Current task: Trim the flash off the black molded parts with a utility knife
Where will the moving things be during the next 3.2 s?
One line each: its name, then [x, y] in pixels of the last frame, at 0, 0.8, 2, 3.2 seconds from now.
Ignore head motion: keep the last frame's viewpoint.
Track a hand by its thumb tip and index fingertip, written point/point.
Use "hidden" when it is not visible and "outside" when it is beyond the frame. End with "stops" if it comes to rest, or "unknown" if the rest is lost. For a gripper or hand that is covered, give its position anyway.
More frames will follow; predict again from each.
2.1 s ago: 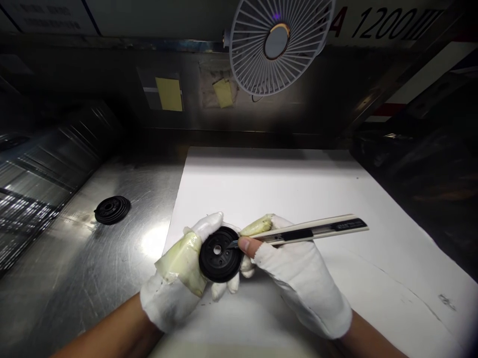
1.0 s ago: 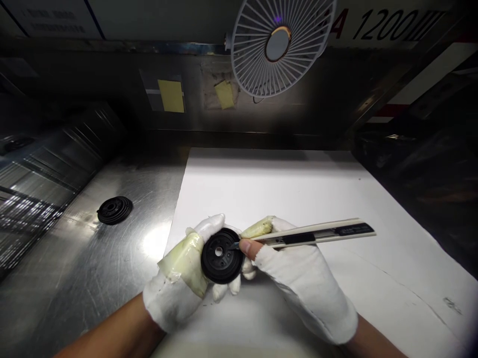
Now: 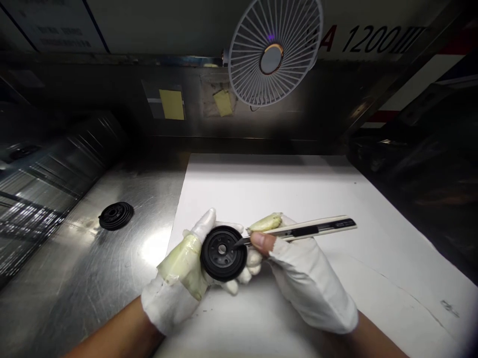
utility knife: [296, 232] [286, 236] [294, 239] [292, 239]
left hand: [218, 216]/[249, 241] [235, 247]/[236, 234] [232, 246]/[234, 233] [228, 245]/[230, 231]
right hand: [254, 230]/[256, 241] [254, 232]/[261, 254] [255, 234]/[259, 245] [255, 235]/[259, 255]

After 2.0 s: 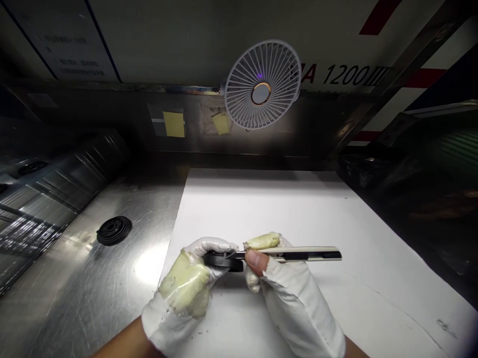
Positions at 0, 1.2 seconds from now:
right hand: [249, 250]/[253, 261] [249, 251]/[254, 271]

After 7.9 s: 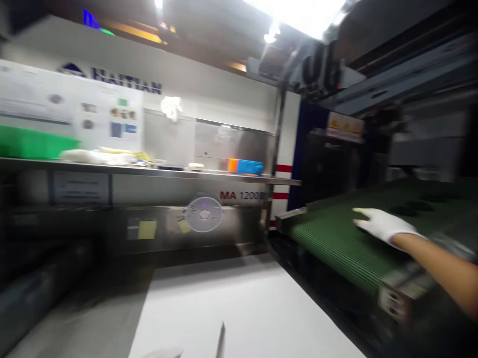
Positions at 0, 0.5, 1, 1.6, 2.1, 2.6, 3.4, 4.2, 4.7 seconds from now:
utility knife: [221, 344] [221, 344] [221, 344] [208, 338] [187, 330] [179, 337] [168, 357] outside [167, 357]
black molded disc: hidden hidden [170, 341] [144, 338] [155, 345] [155, 349] [154, 344] [153, 347] [152, 348]

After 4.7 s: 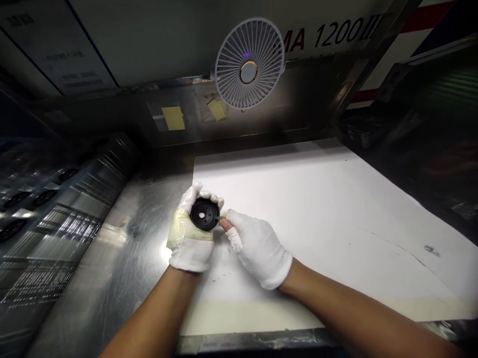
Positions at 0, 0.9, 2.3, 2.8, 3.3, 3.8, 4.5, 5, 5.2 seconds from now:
utility knife: [222, 220] [217, 228] [225, 222] [219, 227] [219, 227] [223, 225] [233, 214] [227, 219] [223, 225]
left hand: [198, 190]/[200, 189] [198, 193]/[200, 184] [202, 199]/[210, 186] [201, 195]/[202, 189] [199, 193]/[201, 190] [198, 200]/[200, 191] [192, 198]/[196, 191] [196, 200]/[199, 192] [198, 199]/[200, 192]
right hand: [224, 221]/[225, 229] [220, 228]/[220, 235] [227, 225]/[225, 230] [222, 229]/[223, 236] [222, 230]/[223, 236] [225, 228]/[223, 231] [234, 213]/[237, 232] [230, 220]/[228, 230] [226, 229]/[227, 237]

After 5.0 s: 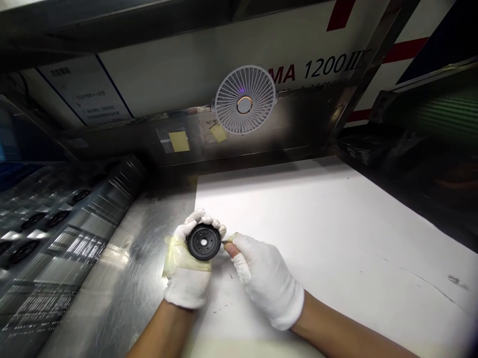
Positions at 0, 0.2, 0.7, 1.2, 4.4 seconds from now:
utility knife: [228, 243] [224, 249] [236, 236] [253, 244] [239, 208]
black molded disc: [204, 242] [204, 242] [194, 237] [192, 238] [135, 240]
left hand: [197, 223]/[201, 215] [199, 222]/[201, 215] [186, 220]/[187, 212] [187, 217]/[186, 210] unknown
right hand: [230, 244]/[230, 255] [226, 253]/[228, 262] [236, 235]/[231, 253] [250, 223]/[246, 211] [238, 218]/[232, 219]

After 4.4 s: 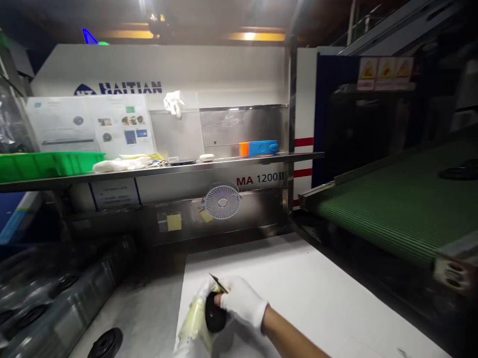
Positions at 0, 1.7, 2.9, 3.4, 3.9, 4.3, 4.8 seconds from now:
utility knife: [222, 287] [221, 304] [211, 319] [204, 332] [199, 338] [210, 323] [201, 339]
black molded disc: [215, 311] [197, 313] [194, 316] [192, 318] stops
right hand: [221, 298]/[217, 300] [221, 310]/[218, 317] [213, 323]/[213, 334] [206, 334]/[205, 342] [203, 338]/[202, 349] [212, 326]/[210, 332] [206, 337]/[203, 343]

